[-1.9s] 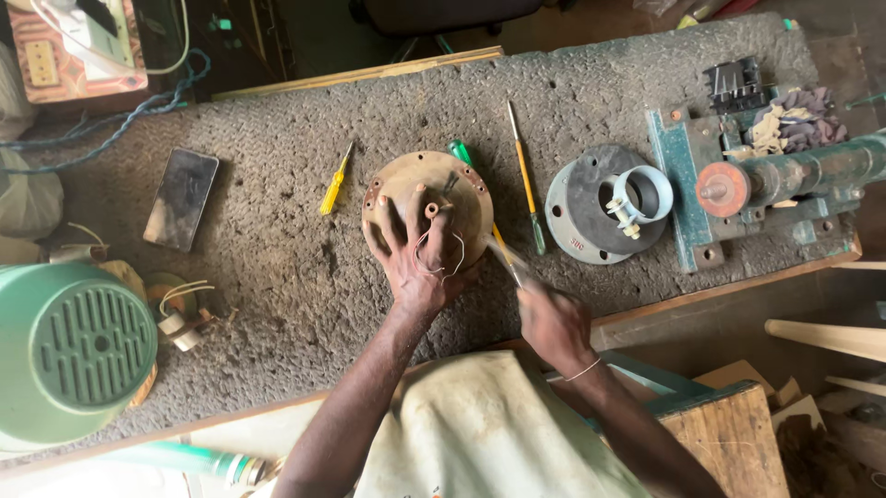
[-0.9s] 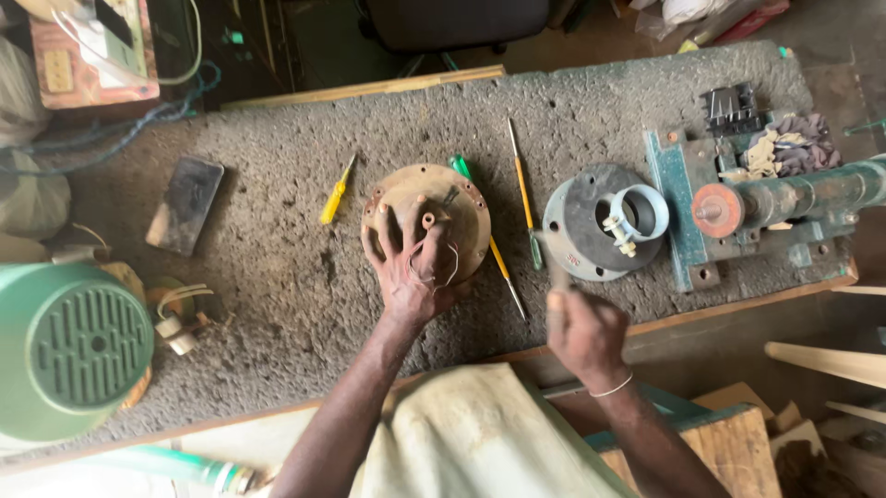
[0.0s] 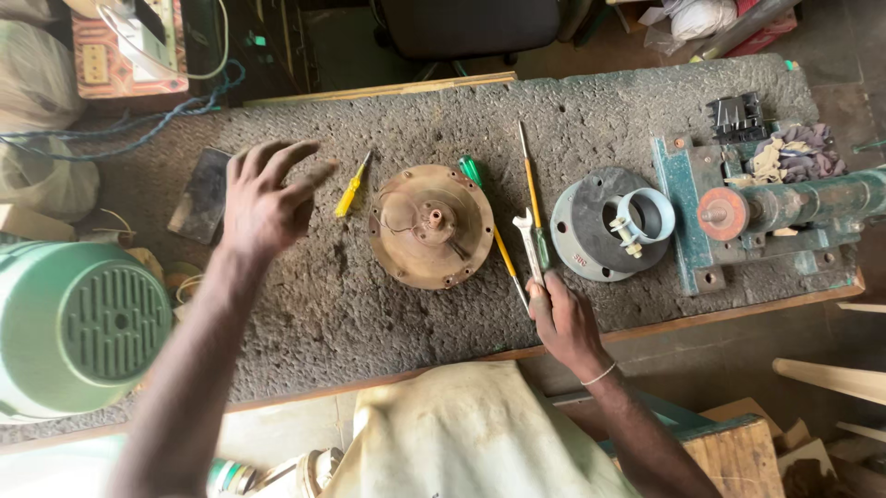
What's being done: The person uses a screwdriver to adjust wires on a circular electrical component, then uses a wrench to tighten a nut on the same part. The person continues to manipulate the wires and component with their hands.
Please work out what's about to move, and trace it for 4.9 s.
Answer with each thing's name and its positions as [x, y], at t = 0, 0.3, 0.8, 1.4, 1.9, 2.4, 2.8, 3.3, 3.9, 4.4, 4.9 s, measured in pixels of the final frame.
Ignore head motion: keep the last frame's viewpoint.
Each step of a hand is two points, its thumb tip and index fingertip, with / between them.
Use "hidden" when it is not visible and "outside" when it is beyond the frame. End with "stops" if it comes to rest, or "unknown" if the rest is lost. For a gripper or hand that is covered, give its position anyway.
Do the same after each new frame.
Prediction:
open-ended steel wrench: [532, 256] [550, 209] [568, 311] [564, 327] [516, 229] [563, 218] [506, 219] [587, 224] [598, 228] [544, 207] [512, 217]
left hand: [311, 187]/[338, 172] [443, 290]/[380, 245] [427, 287]/[387, 187] [451, 285]/[401, 221] [466, 247]/[429, 201] stops
right hand: [536, 285]/[531, 289] [539, 252]/[529, 254] [541, 291]/[537, 260] [589, 370]/[554, 270] [532, 248]/[531, 248] [536, 228]/[531, 236] [528, 223]/[525, 234] [542, 222]/[536, 231] [548, 225]/[543, 235] [539, 225]/[535, 236] [539, 233]/[535, 238]

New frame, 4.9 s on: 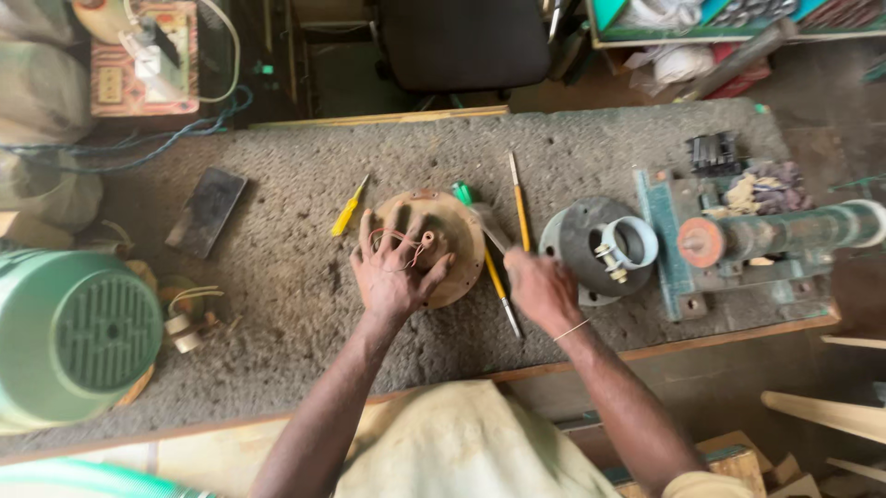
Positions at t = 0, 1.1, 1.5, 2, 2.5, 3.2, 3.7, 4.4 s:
open-ended steel wrench: [500, 238] [535, 248] [553, 264] [526, 235] [502, 240] [501, 247] [568, 251] hidden
left hand: [451, 267]/[425, 218] [451, 270]/[426, 221] [450, 268]/[426, 219] [451, 269]/[428, 221] [450, 271]/[425, 221] [451, 273]/[428, 224] [450, 270]/[427, 221] [449, 247]/[426, 221]
right hand: [525, 253]/[521, 259] [521, 264]/[516, 264] [526, 266]/[518, 263] [523, 256]/[517, 262] [521, 263]/[517, 270] [519, 273]/[518, 274] [530, 258]/[521, 265] [466, 200]/[475, 193]

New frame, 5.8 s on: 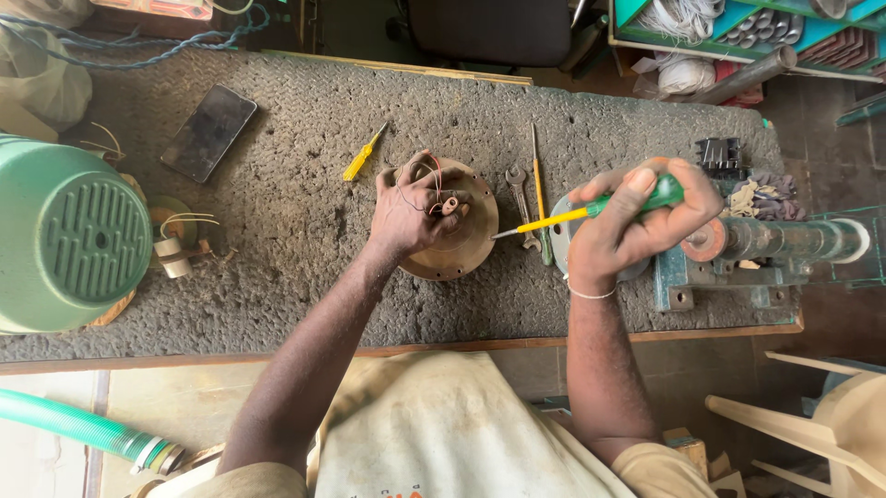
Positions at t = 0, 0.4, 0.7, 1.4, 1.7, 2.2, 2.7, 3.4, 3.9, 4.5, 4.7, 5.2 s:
round brown metal housing with wires: [439, 219] [439, 221] [439, 213] [427, 210] [431, 214] [445, 212] [464, 233] stops
large screwdriver with bright green handle and yellow shaft: [588, 210] [565, 188] [570, 223] [572, 283] [587, 260] [538, 215] [638, 231] [609, 223] [609, 214] [695, 221] [710, 219] [601, 207]
left hand: [456, 223]/[466, 200] [459, 223]/[467, 201] [453, 223]/[466, 194] [454, 193]/[463, 183] [450, 220]/[456, 191] [468, 231]/[443, 153] [554, 256]/[568, 249] [536, 246]/[552, 233] [539, 246]/[543, 234] [509, 237]/[505, 236] [484, 265]/[477, 256] [368, 283]/[328, 245]
right hand: [645, 175]/[666, 164] [648, 163]/[617, 159] [661, 210]/[632, 202] [639, 203]/[614, 200] [646, 198]/[616, 192] [667, 198]/[623, 237] [683, 199]/[633, 225] [580, 235]/[581, 208] [566, 231]/[569, 200] [601, 222]/[620, 198] [625, 219]/[639, 199] [563, 216]/[558, 212]

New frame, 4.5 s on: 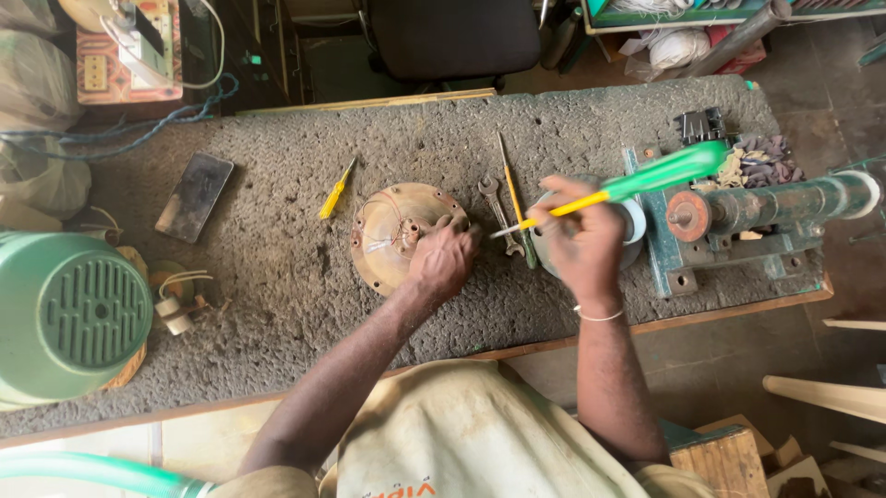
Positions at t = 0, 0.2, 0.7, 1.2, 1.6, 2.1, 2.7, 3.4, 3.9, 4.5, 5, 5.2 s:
round brown metal housing with wires: [411, 241] [411, 241] [411, 241] [408, 245] [414, 246] [417, 248] [421, 252] [423, 253] [426, 255] [422, 264] stops
large screwdriver with bright green handle and yellow shaft: [609, 194] [629, 190] [544, 195] [442, 188] [471, 219] [482, 273] [599, 243] [545, 229] [474, 197] [504, 245] [493, 219] [483, 199]
left hand: [470, 240]/[468, 240] [443, 270]/[437, 263] [332, 302]/[289, 272] [447, 299]/[355, 257] [409, 314]/[367, 211] [376, 291]/[386, 177] [441, 235]/[429, 216] [436, 237]/[429, 214] [440, 241]/[437, 222] [440, 245]/[439, 240] [431, 242]/[435, 240] [438, 259]/[433, 243]
right hand: [535, 210]/[549, 184] [560, 204]/[572, 181] [512, 211]/[511, 208] [439, 203]/[441, 196] [461, 236]/[482, 234] [474, 290]/[486, 294] [643, 224]/[621, 222] [579, 231]/[577, 201] [516, 196]/[528, 161] [581, 194]/[565, 196] [563, 145]/[548, 156] [566, 140]/[549, 152]

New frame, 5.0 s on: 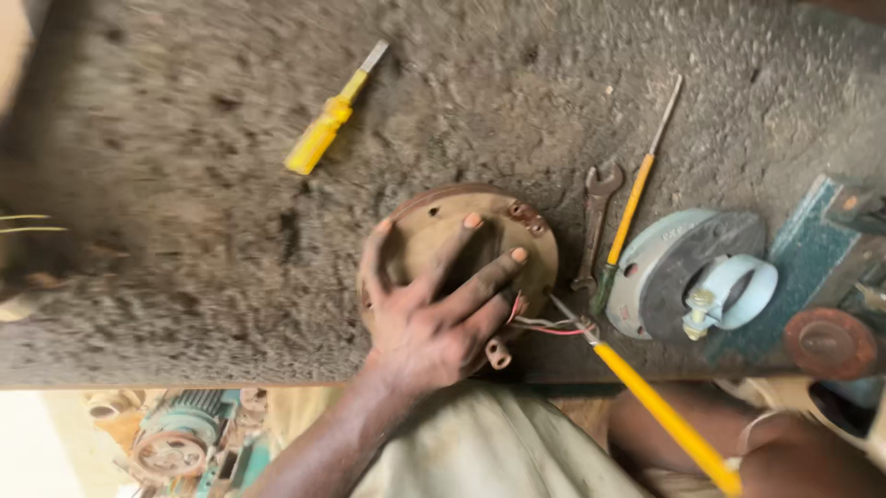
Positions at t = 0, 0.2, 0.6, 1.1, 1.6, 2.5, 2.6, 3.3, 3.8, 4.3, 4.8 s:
round brown metal housing with wires: [460, 270] [462, 253] [486, 301] [490, 319] stops
large screwdriver with bright green handle and yellow shaft: [664, 415] [690, 435] outside outside outside outside outside [623, 292] [621, 273] [623, 298] [623, 298]
left hand: [502, 305]/[508, 296] [501, 320]/[499, 289] [579, 449]/[554, 369] [660, 416]/[665, 386] [648, 409]/[672, 390] [601, 323]/[588, 313] [591, 288]/[566, 286] [390, 359]/[411, 343] [58, 281]/[53, 284] [389, 351]/[390, 334] [417, 367]/[415, 353]
right hand: outside/[880, 418] outside outside outside outside [775, 454]/[809, 438] [843, 443]/[875, 421] [606, 273]/[638, 254] [602, 270]/[630, 250] [578, 288]/[579, 278] [561, 301]/[574, 299]

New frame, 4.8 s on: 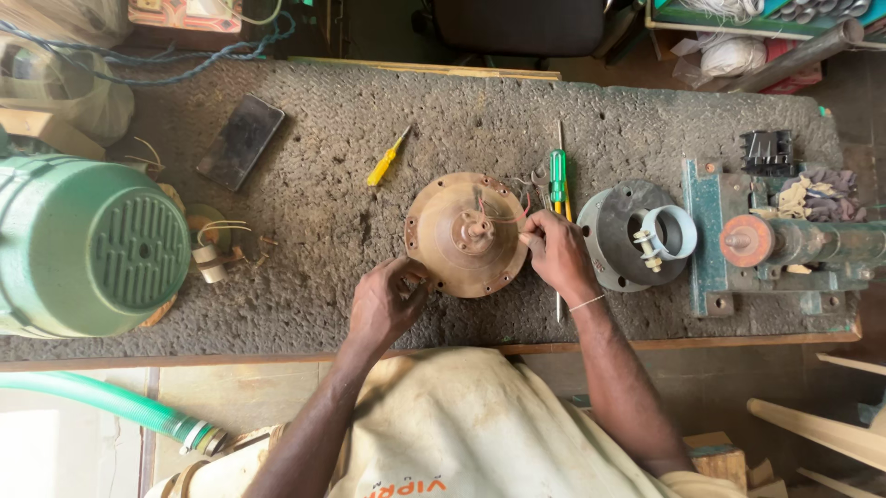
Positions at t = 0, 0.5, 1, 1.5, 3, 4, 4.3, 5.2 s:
round brown metal housing with wires: [467, 235] [468, 230] [468, 230] [468, 230] [435, 236] [488, 222] [491, 214] [486, 215]
open-ended steel wrench: [544, 194] [544, 194] [544, 194] [544, 194] [544, 194] [558, 216] [629, 231] [617, 208]
left hand: [427, 284]/[426, 276] [435, 304]/[437, 295] [417, 289]/[417, 285] [239, 259]/[236, 247] [420, 282]/[442, 172] [487, 291]/[481, 142] [484, 287]/[478, 133] [479, 280]/[472, 136]
right hand: [522, 237]/[529, 232] [519, 273]/[517, 265] [452, 287]/[446, 260] [494, 280]/[490, 262] [479, 263]/[475, 239] [554, 214]/[555, 206] [612, 230]/[602, 219] [588, 218]/[571, 219]

